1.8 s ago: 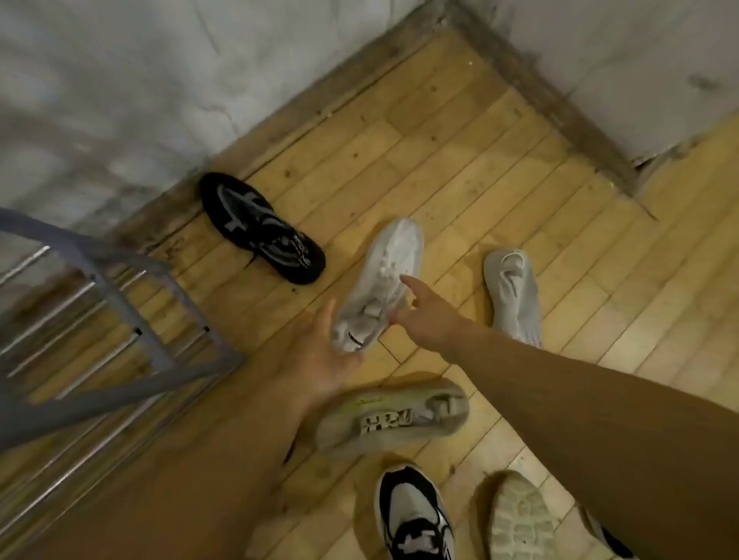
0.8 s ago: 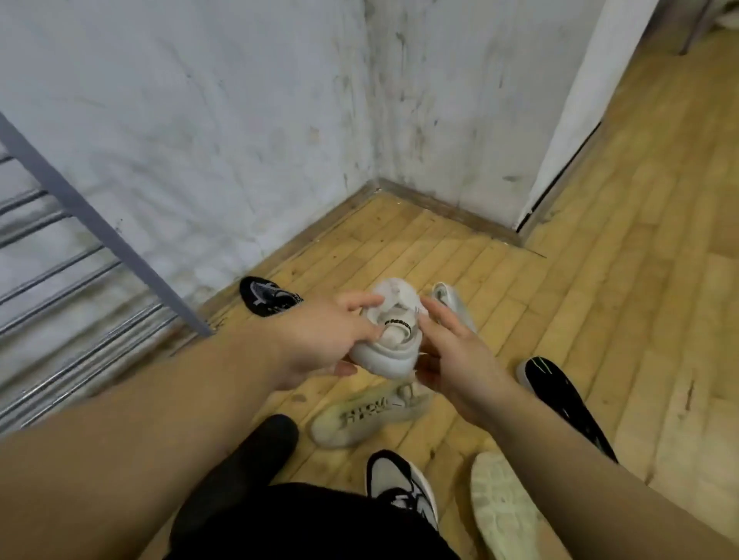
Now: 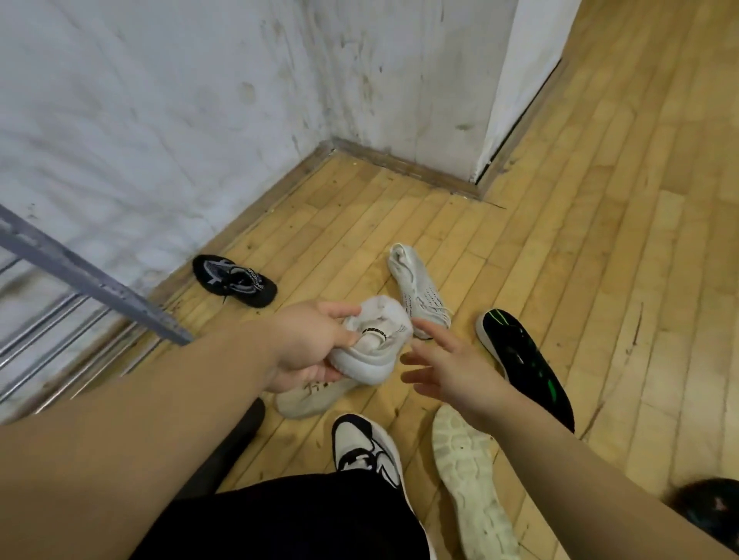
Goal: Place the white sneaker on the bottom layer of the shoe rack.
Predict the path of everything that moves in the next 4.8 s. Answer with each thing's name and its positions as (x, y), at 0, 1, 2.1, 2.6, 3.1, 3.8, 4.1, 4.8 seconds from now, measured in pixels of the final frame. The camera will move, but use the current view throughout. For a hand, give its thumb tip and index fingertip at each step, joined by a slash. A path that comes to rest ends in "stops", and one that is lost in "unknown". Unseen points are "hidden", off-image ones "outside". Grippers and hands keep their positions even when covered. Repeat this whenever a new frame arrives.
white sneaker with black tongue lettering: (373, 341) hidden outside outside outside hidden hidden hidden

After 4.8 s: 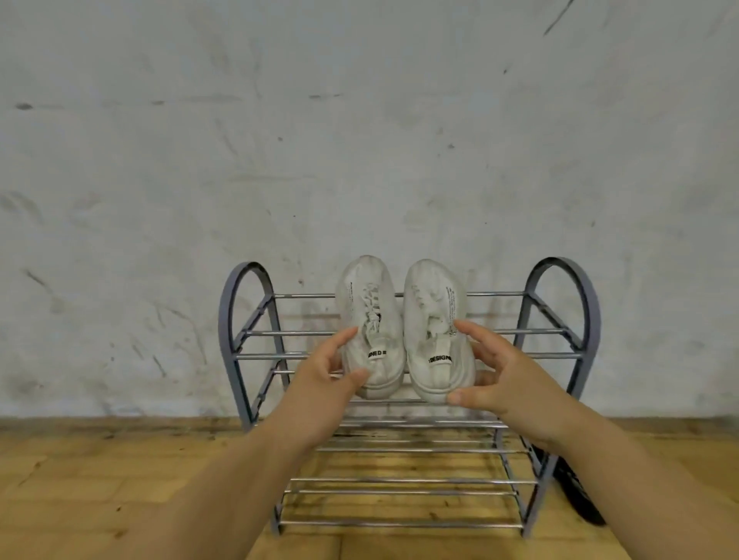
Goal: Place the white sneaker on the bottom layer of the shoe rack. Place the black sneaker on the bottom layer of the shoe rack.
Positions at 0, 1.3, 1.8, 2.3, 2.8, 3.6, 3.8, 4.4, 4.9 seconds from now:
white sneaker with black tongue lettering: (436, 329) (526, 474) outside outside (476, 485) (465, 450) (466, 455) (471, 463) (492, 474)
white sneaker with black tongue lettering: (371, 327) (392, 426) outside (451, 553) (445, 509) (440, 460) (441, 464) (454, 480) (456, 486)
left hand: (369, 363)/(360, 321) (366, 482)/(383, 401) outside/(439, 533) outside/(448, 556) outside/(441, 519) (443, 503)/(432, 465) (441, 509)/(434, 471) (458, 529)/(450, 487) outside/(461, 518)
right hand: (444, 403)/(449, 320) (580, 491)/(519, 400) outside/(560, 534) outside/(507, 548) outside/(499, 511) (494, 484)/(488, 462) (498, 498)/(494, 485) (510, 525)/(506, 529) outside/(535, 553)

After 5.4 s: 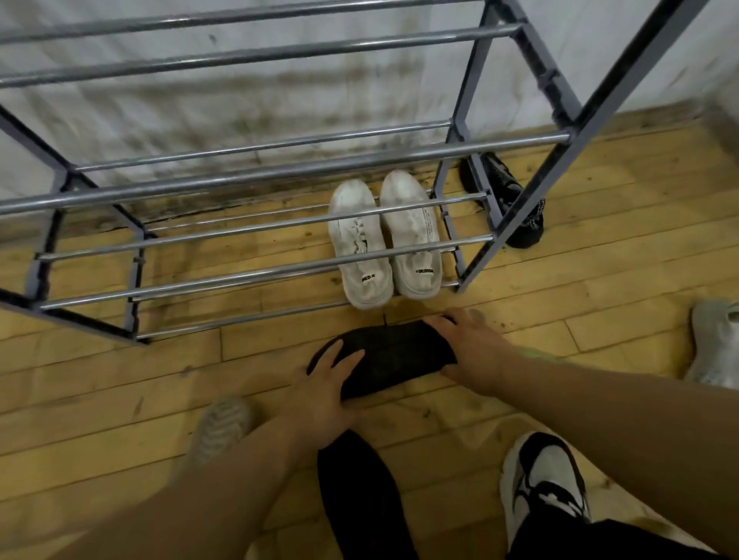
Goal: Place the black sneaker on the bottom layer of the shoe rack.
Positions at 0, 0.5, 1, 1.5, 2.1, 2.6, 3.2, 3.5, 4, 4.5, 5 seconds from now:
black sneaker with orange toe marks: (387, 357) (364, 359) hidden outside hidden outside outside outside outside outside outside
left hand: (364, 411)/(361, 349) (286, 445)/(262, 293) unknown
right hand: (442, 367)/(428, 316) (431, 246)/(428, 248) unknown

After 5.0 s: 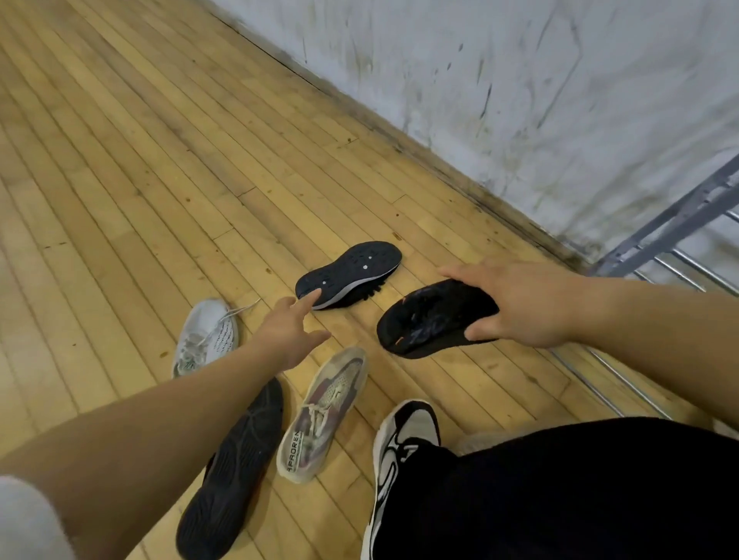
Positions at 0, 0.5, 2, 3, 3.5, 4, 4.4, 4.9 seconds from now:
black sneaker with orange toe marks: (439, 318) (441, 323) (366, 351) (350, 430) hidden hidden outside outside
black and red sneaker: (233, 468) (233, 468) (255, 437) (191, 495) hidden hidden hidden hidden
black sneaker with green stripes and white sole edge: (349, 275) (355, 272) (330, 288) (330, 288) hidden hidden hidden hidden
left hand: (331, 328)/(316, 286) (322, 301)/(348, 272) (264, 512)/(235, 429) (305, 476)/(279, 375) unknown
right hand: (462, 330)/(437, 261) (460, 337)/(465, 294) (385, 357)/(367, 298) (388, 439)/(344, 363) unknown

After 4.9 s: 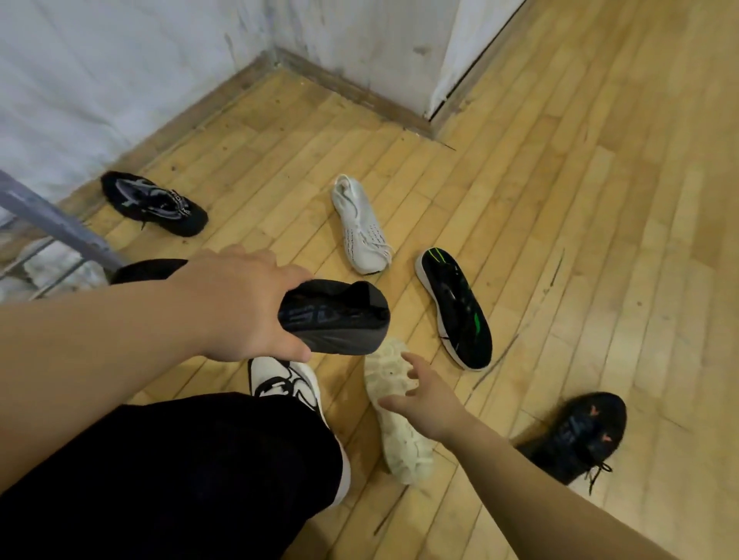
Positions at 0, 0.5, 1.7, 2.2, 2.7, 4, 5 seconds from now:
black sneaker with orange toe marks: (303, 312) (229, 307) (303, 332) hidden hidden outside outside
black sneaker with orange toe marks: (577, 438) (577, 438) (522, 388) hidden hidden hidden outside
left hand: (320, 353)/(315, 277) (254, 356)/(253, 265) (324, 391)/(327, 295) unknown
right hand: (376, 398)/(403, 348) (286, 329)/(330, 252) (470, 395)/(527, 369) outside unknown

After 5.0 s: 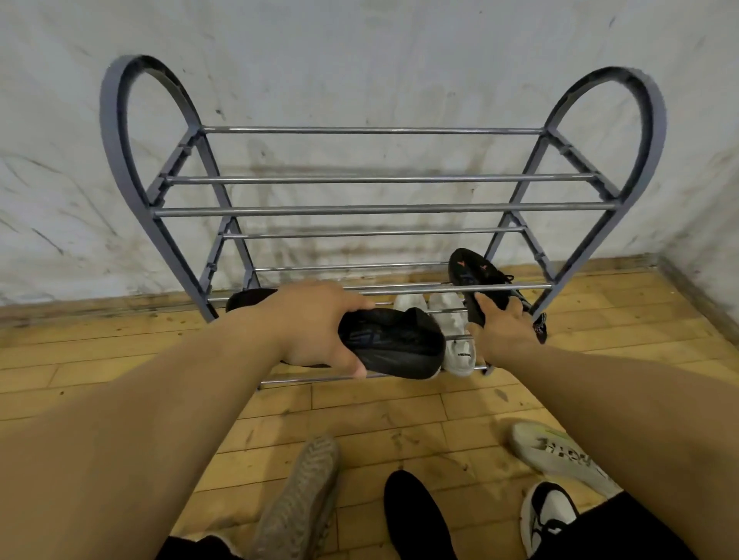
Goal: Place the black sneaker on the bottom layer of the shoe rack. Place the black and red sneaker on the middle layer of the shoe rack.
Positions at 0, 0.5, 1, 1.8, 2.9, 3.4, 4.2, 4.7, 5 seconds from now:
black sneaker with orange toe marks: (360, 337) (360, 343) (361, 342) (428, 384) (431, 295) (435, 285) (440, 301) stops
black and red sneaker: (417, 517) (417, 517) (417, 517) (417, 517) (417, 517) (417, 517) (417, 517) outside (384, 488)
left hand: (365, 370)/(376, 304) (366, 376)/(377, 311) (367, 376)/(378, 316) (426, 423)/(445, 340) (356, 327)/(335, 277) (356, 337)/(338, 277) (314, 465)/(311, 394) (317, 459)/(311, 396) (355, 464)/(340, 382)
right hand: (470, 321)/(480, 292) (480, 323)/(488, 297) (474, 326)/(485, 294) (471, 447)/(427, 336) (427, 328)/(447, 303) (425, 321)/(448, 299) (385, 545)/(413, 461) (390, 540)/(414, 456) (368, 447)/(425, 385)

